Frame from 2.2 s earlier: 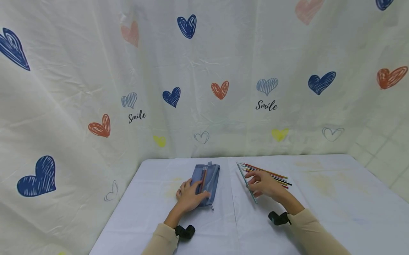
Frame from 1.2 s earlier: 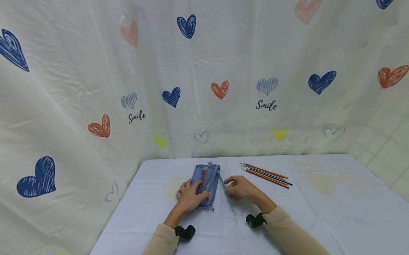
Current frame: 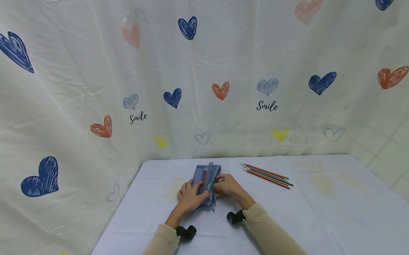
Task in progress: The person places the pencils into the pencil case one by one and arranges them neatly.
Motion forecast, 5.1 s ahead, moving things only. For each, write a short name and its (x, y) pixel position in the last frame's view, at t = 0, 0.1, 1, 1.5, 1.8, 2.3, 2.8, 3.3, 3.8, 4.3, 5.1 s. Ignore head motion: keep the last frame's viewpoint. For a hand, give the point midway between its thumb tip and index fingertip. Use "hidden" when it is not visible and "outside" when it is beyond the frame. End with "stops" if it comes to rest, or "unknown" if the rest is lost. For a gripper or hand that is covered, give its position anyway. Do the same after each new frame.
right hand: (219, 185) (219, 185) (218, 186) (223, 183) (236, 181) (264, 177) (274, 174) (275, 179) (275, 179) (276, 183) (274, 187)

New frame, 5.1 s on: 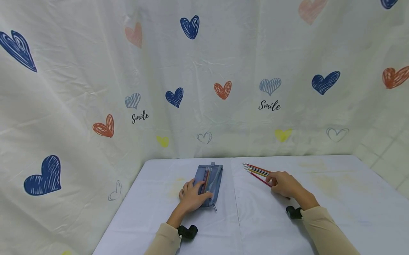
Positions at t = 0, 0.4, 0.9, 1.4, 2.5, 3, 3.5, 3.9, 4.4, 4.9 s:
red pencil: (268, 185) (268, 185) (267, 183) (265, 182) (255, 181) (250, 185) (243, 186) (236, 192) (227, 190) (223, 189)
right hand: (276, 187) (276, 189) (274, 186) (270, 184) (260, 181) (255, 184) (248, 187) (241, 192) (231, 188) (226, 185)

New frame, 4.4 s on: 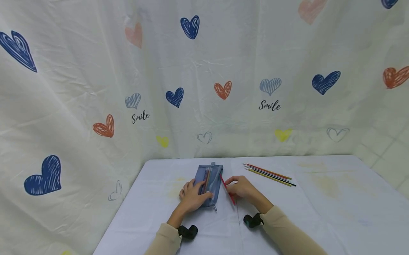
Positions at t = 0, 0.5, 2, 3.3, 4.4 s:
red pencil: (228, 190) (223, 189) (218, 192) hidden hidden
right hand: (231, 188) (226, 185) (222, 191) (245, 176) (275, 177)

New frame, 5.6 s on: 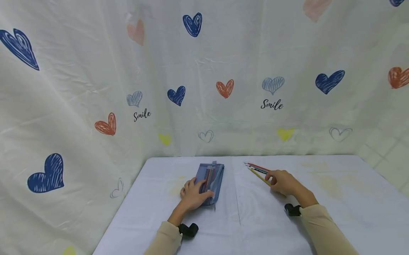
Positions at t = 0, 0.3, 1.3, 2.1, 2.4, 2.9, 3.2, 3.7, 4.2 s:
yellow pencil: (268, 183) (267, 183) (259, 178) (249, 180) (246, 182) (241, 185) (238, 187) (231, 192) (224, 188)
right hand: (275, 186) (274, 185) (266, 179) (255, 181) (252, 182) (246, 185) (243, 188) (236, 192) (230, 186)

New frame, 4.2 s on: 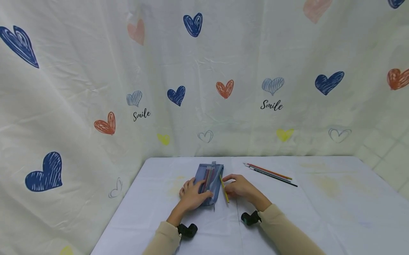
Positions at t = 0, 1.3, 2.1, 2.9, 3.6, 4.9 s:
black pencil: (274, 177) (274, 177) (274, 177) (274, 177) (274, 177) (270, 184)
right hand: (229, 187) (219, 184) (221, 187) (256, 176) (279, 175) (276, 184)

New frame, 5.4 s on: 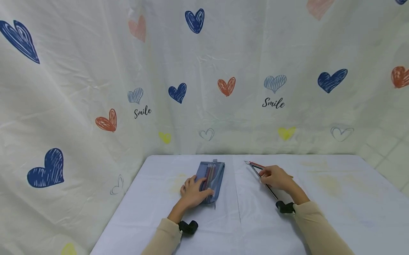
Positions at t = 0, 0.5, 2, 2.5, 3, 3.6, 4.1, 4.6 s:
black pencil: (265, 183) (258, 182) (240, 184) (234, 187) (228, 188) (220, 186) hidden hidden
right hand: (267, 180) (261, 178) (244, 180) (239, 183) (232, 183) (225, 180) (222, 177) (221, 180)

